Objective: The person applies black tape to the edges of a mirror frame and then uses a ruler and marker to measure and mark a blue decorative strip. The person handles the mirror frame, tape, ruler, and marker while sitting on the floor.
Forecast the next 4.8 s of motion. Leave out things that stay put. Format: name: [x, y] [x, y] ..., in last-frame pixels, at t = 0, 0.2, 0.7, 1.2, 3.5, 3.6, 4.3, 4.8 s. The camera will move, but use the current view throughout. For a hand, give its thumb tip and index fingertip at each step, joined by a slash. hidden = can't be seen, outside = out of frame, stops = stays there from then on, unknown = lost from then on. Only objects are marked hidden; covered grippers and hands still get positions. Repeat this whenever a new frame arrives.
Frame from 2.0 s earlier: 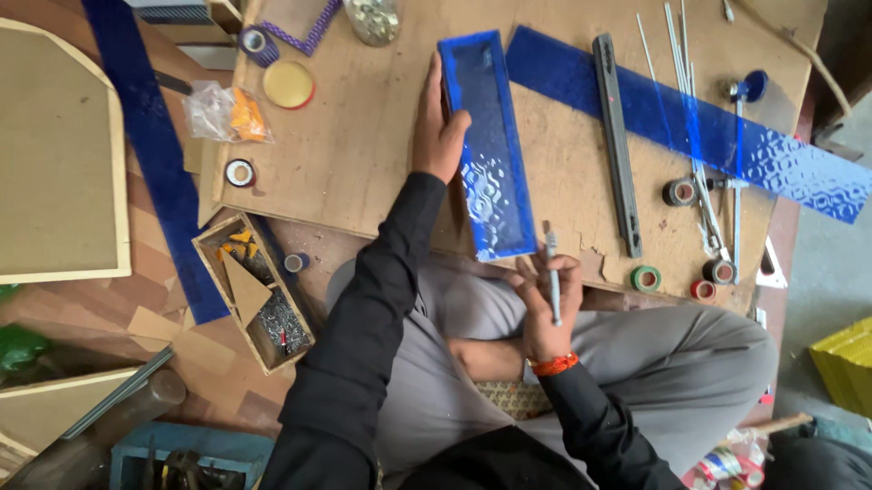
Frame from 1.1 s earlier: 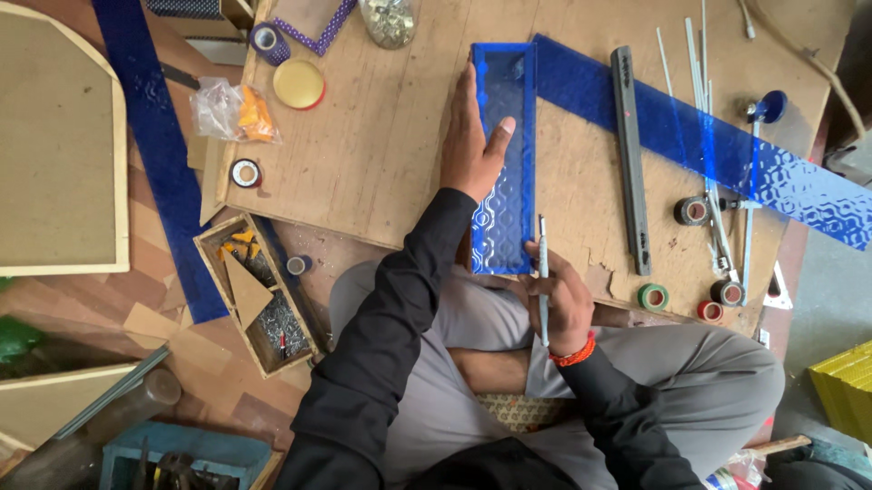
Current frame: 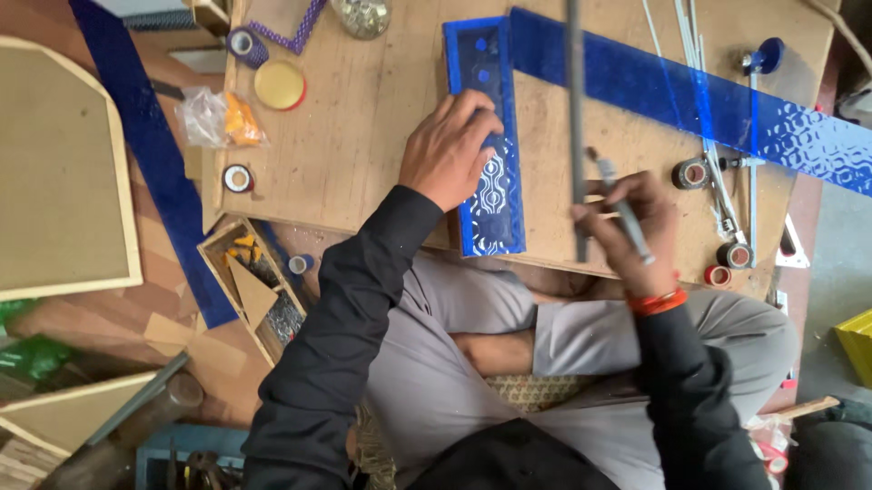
long dark ruler: [576, 122] [503, 106] [507, 128] [503, 149] [502, 131] [503, 133] [505, 143] [558, 169]
silver glass cutter with notched head: [623, 208] [549, 212] [586, 243] [633, 293] hidden [551, 32] [607, 349] [607, 213]
left hand: [488, 153]/[491, 130] [484, 139]/[487, 87] [505, 205]/[499, 99] [499, 208]/[497, 99] [503, 209]/[497, 101] [504, 209]/[498, 101] [504, 205]/[500, 101] [509, 260]/[487, 203]
right hand: [577, 211]/[607, 201] [513, 222]/[540, 210] [530, 252]/[548, 233] [593, 292]/[586, 270] unknown

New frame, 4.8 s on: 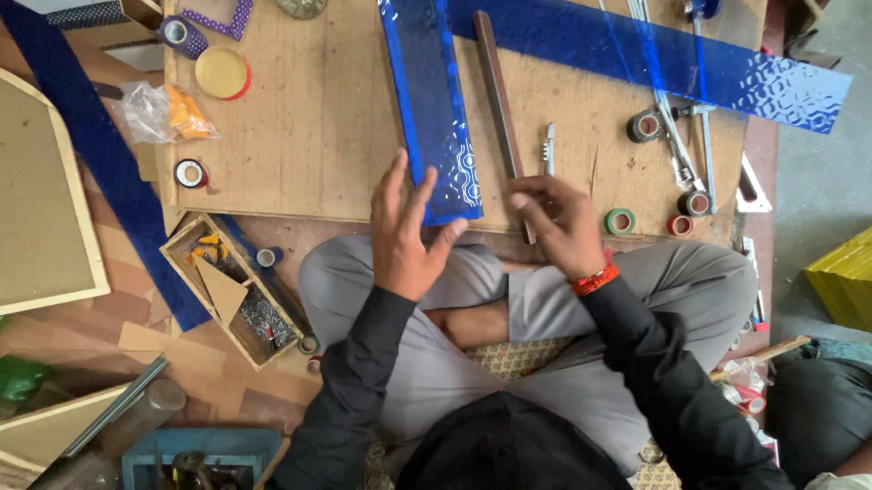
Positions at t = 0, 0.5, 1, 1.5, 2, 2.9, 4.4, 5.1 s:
short blue patterned glass panel: [431, 106] [435, 114] [422, 86] [407, 51] [407, 43] [431, 75] [447, 268] [490, 287]
slim silver metal tool: [679, 152] [679, 152] hidden hidden hidden hidden [671, 136] [637, 198]
left hand: [467, 223]/[436, 166] [468, 226]/[469, 198] [460, 186]/[467, 159] [467, 139]/[448, 129] [468, 139]/[446, 124] [481, 191]/[471, 176] [426, 190]/[424, 176] [481, 216]/[484, 164]
right hand: [521, 200]/[519, 182] [503, 218]/[504, 194] [490, 187]/[491, 167] [482, 145]/[482, 107] [481, 139]/[484, 104] outside [675, 156]/[686, 132] [675, 201]/[698, 159]

